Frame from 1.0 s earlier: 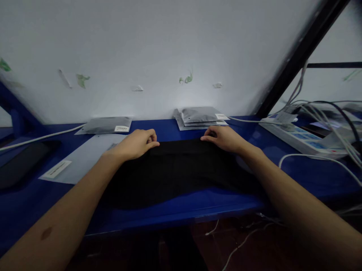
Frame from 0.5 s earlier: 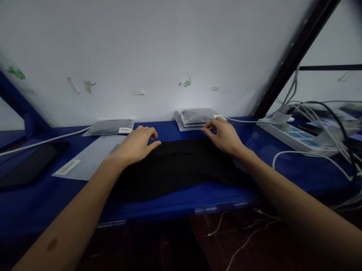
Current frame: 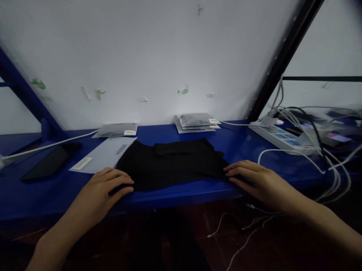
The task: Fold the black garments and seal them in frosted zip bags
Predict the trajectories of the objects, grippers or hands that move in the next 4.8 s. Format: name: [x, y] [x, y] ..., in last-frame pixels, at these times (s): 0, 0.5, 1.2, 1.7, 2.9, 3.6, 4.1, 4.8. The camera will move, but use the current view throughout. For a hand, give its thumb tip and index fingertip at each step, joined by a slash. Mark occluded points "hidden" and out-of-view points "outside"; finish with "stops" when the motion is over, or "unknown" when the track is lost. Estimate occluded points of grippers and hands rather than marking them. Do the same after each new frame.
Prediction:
black garment: [174, 164] [177, 149] [173, 152] [175, 152] [173, 151] [173, 151] [178, 150] [187, 154]
left hand: [133, 189]/[134, 185] [137, 139]/[137, 141] [137, 145]/[137, 148] [141, 144]/[140, 146] [139, 146]/[138, 149] [137, 145]/[137, 149] [171, 154]/[170, 148] [193, 176]/[190, 176]
right hand: [232, 181]/[226, 179] [211, 133]/[210, 134] [205, 140]/[205, 141] [207, 138]/[206, 138] [207, 138]/[206, 140] [206, 138]/[207, 139] [206, 139]/[206, 139] [216, 118]/[210, 120]

